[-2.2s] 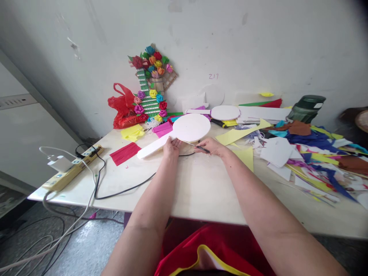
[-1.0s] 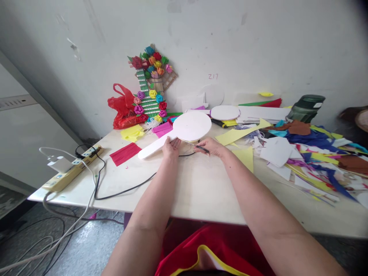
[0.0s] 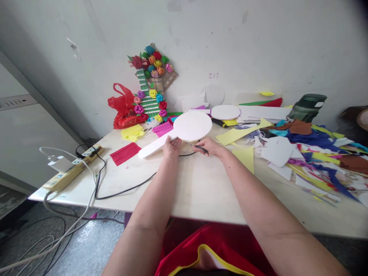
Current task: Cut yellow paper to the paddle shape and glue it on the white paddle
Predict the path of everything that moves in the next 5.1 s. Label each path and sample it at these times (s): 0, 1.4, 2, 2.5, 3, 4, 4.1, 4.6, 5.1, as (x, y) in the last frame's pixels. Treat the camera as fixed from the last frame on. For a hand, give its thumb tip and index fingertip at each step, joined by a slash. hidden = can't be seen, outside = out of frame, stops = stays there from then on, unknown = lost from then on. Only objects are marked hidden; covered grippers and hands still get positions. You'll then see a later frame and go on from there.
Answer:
black-handled scissors: (195, 146) (194, 146) (195, 147) (194, 148) (204, 145) (221, 139) (222, 142) stops
left hand: (169, 137)/(172, 136) (169, 137)/(171, 136) (168, 138)/(172, 136) (167, 137)/(170, 136) (164, 137)/(169, 135) (166, 134)/(172, 135) (167, 134)/(173, 135) (183, 134)/(182, 141) (184, 136)/(184, 140)

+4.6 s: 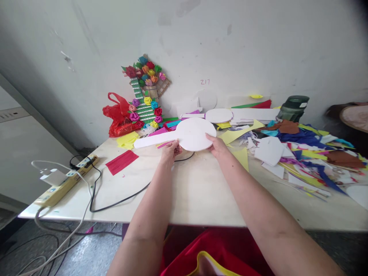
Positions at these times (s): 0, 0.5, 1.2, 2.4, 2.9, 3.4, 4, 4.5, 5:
white paddle with yellow paper backing: (187, 135) (187, 135) (189, 133) (188, 134) (183, 133) (181, 132) (178, 133) stops
left hand: (178, 140)/(178, 146) (179, 141)/(179, 145) (180, 142)/(181, 141) (180, 141)/(181, 144) (178, 140)/(178, 144) (180, 141)/(180, 145) (178, 140)/(175, 145) (177, 139)/(177, 143) (172, 141)/(171, 137)
right hand: (204, 134)/(205, 133) (207, 135)/(207, 131) (210, 134)/(211, 130) (206, 135)/(207, 132) (202, 137)/(202, 138) (201, 138)/(201, 138) (196, 139)/(197, 144) (196, 142)/(196, 145) (199, 141)/(198, 144)

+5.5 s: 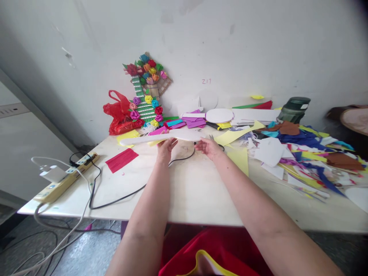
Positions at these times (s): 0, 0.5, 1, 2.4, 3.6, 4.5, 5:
black-handled scissors: (214, 143) (214, 143) (216, 140) (208, 138) (206, 140) (189, 152) (187, 154)
right hand: (201, 138)/(199, 143) (214, 146)/(218, 143) (217, 145)/(218, 142) (202, 139)/(205, 136) (200, 139)/(202, 140) (189, 156)/(189, 159) (186, 158)/(181, 149)

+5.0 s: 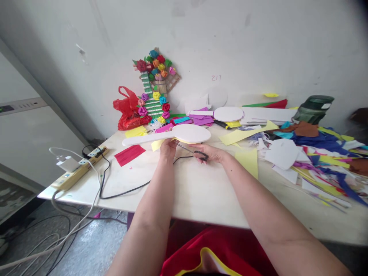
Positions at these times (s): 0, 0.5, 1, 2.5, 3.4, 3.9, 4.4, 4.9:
right hand: (193, 155)/(187, 146) (193, 154)/(192, 155) (192, 153)/(191, 156) (187, 152)/(190, 155) (184, 154)/(187, 150) stops

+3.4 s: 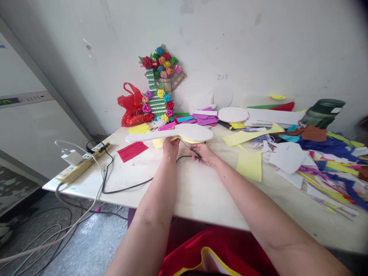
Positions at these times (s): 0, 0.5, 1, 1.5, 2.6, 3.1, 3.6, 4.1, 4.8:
black-handled scissors: (191, 149) (191, 148) (191, 148) (192, 148) (201, 152) (220, 144) (218, 144) (202, 151) (194, 149)
right hand: (187, 153)/(190, 149) (188, 152)/(191, 151) (188, 151)/(191, 151) (188, 151)/(191, 151) (198, 157)/(199, 157) (216, 148)/(221, 148) (213, 147)/(216, 145) (201, 156)/(199, 154) (191, 154)/(193, 155)

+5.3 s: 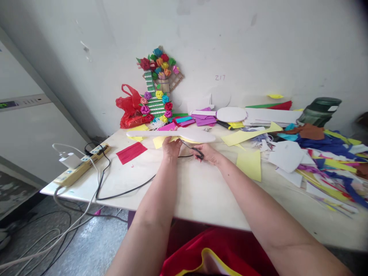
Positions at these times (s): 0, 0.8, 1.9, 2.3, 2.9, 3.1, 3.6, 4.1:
white paddle with yellow paper backing: (186, 135) (188, 134) (182, 132) (185, 137) (190, 138) (193, 137) (189, 130) (191, 129)
black-handled scissors: (192, 149) (195, 148) (219, 142) (222, 144) (224, 144) stops
left hand: (172, 137)/(174, 129) (173, 133)/(176, 127) (165, 132)/(168, 129) (166, 136)/(175, 129) (172, 135)/(175, 130) (178, 134)/(181, 135) (175, 132)/(179, 133) (184, 135)/(185, 137)
right hand: (189, 151)/(193, 155) (192, 149)/(195, 153) (214, 147)/(219, 147) (221, 146)/(224, 144) (211, 136)/(213, 135) (215, 136)/(217, 134) (207, 137)/(208, 137) (206, 138)/(208, 137)

